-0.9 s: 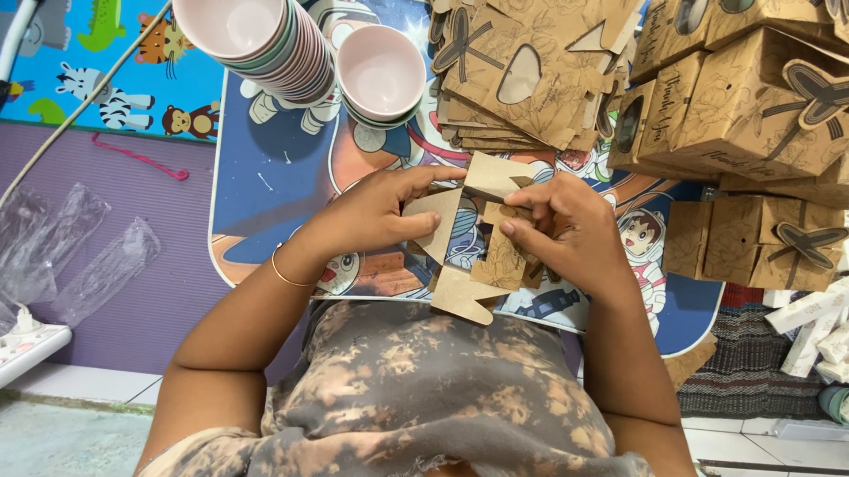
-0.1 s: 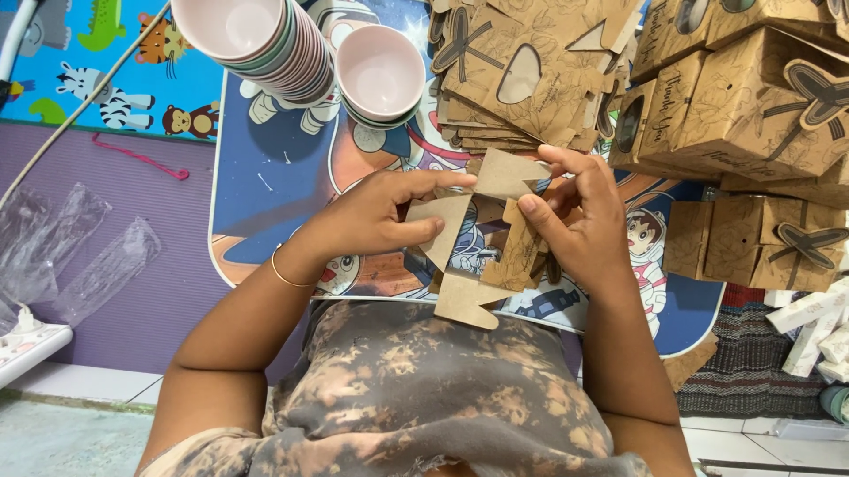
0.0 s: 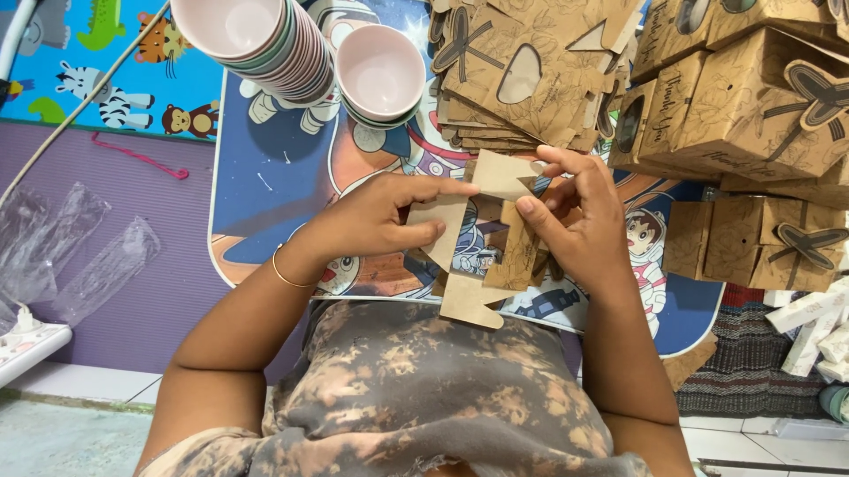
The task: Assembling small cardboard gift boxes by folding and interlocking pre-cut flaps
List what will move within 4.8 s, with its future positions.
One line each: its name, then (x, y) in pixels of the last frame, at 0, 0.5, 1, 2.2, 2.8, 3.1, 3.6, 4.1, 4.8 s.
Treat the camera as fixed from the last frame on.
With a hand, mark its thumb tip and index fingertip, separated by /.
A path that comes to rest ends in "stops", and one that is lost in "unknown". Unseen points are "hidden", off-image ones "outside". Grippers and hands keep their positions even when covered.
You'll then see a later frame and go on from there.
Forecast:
left hand: (437, 225)/(475, 189) (455, 216)/(469, 155) (446, 239)/(471, 234) (470, 268)/(458, 253) (483, 263)/(473, 246) (484, 263)/(473, 252) (476, 252)/(463, 248) (477, 254)/(467, 256) (468, 249)/(448, 255)
right hand: (523, 197)/(545, 149) (509, 207)/(528, 159) (512, 203)/(518, 171) (509, 200)/(529, 210) (507, 204)/(533, 217) stops

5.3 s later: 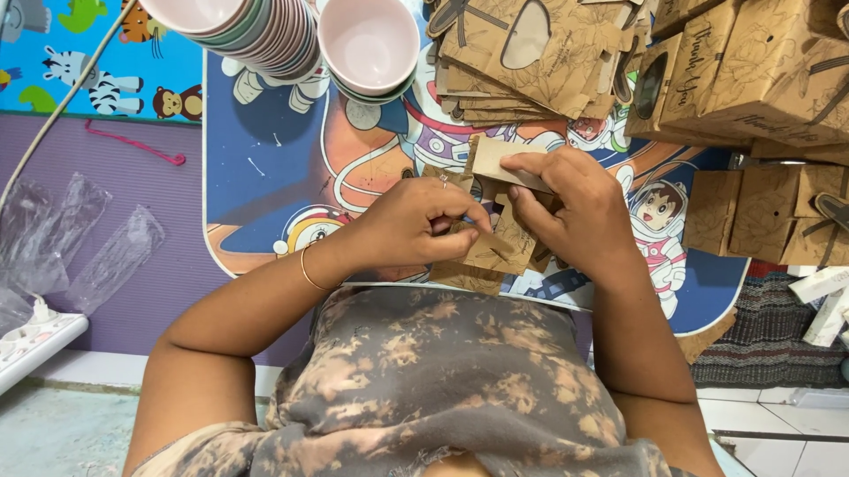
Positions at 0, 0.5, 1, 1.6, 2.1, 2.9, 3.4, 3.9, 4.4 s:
partly folded brown cardboard gift box: (494, 215) (493, 216) (491, 216) (488, 210) (487, 208) (486, 207) (491, 205) (494, 209) (512, 209)
left hand: (476, 234)/(482, 234) (485, 235)/(462, 240) (481, 234)/(447, 240) (468, 221)/(432, 230) (462, 213)/(428, 226) (470, 215)/(441, 221) (467, 223)/(453, 209) (465, 224)/(460, 207) (486, 270)/(496, 224)
right hand: (510, 184)/(535, 194) (512, 182)/(533, 194) (510, 183)/(531, 193) (503, 193)/(513, 170) (480, 244)/(484, 201) (483, 245)/(482, 193) (499, 220)/(500, 170) (510, 206)/(522, 147) (548, 160)/(553, 160)

